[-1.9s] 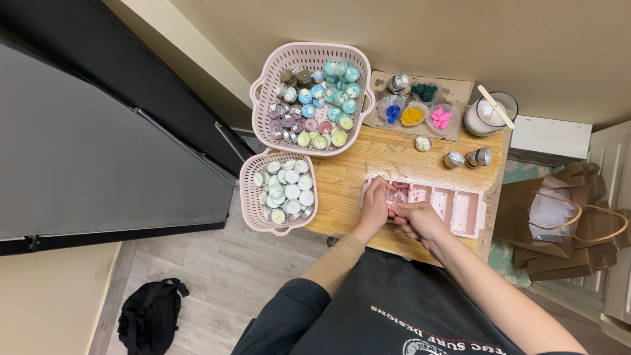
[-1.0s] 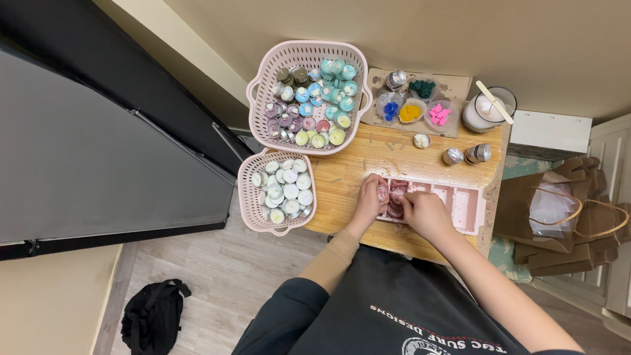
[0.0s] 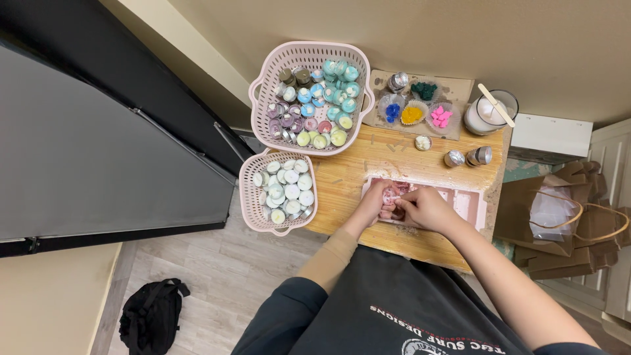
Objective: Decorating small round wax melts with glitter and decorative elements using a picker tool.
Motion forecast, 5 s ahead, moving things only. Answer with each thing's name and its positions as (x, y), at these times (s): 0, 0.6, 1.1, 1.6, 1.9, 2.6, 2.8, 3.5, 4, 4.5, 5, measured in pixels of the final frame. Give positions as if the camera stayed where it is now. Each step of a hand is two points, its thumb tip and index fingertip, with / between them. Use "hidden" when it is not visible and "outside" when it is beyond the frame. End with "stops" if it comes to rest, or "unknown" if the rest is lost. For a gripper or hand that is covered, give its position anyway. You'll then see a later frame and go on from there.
blue-handled picker tool: hidden (405, 197) (414, 201) (412, 202) (405, 204) hidden hidden (416, 198) (418, 200) (416, 204) (410, 206)
right hand: (398, 203)/(399, 205) (414, 204)/(411, 198) (427, 208)/(429, 206) (434, 211)/(422, 206) (424, 215)/(417, 204) (411, 218)/(405, 204) (406, 217)/(404, 206) (421, 202)/(434, 205) (430, 205)/(433, 200) (429, 210)/(434, 211) (422, 211)/(423, 212)

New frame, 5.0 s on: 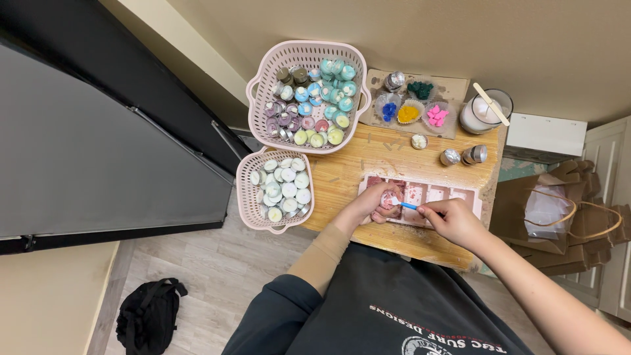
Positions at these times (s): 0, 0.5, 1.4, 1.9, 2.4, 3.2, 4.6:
blue-handled picker tool: (409, 206) (406, 208) (408, 209) (404, 211) (407, 212) (408, 214) (408, 219)
left hand: (395, 186)/(400, 200) (373, 173)/(388, 187) (385, 188)/(397, 191) (382, 186)/(392, 194) (384, 194)/(397, 191) (386, 199)/(403, 198) (385, 201)/(401, 199)
right hand: (422, 211)/(422, 213) (418, 214)/(418, 213) (416, 215)/(418, 216) (412, 216)/(411, 215) (418, 219)/(418, 219) (419, 223)/(416, 223) (416, 228)/(412, 234)

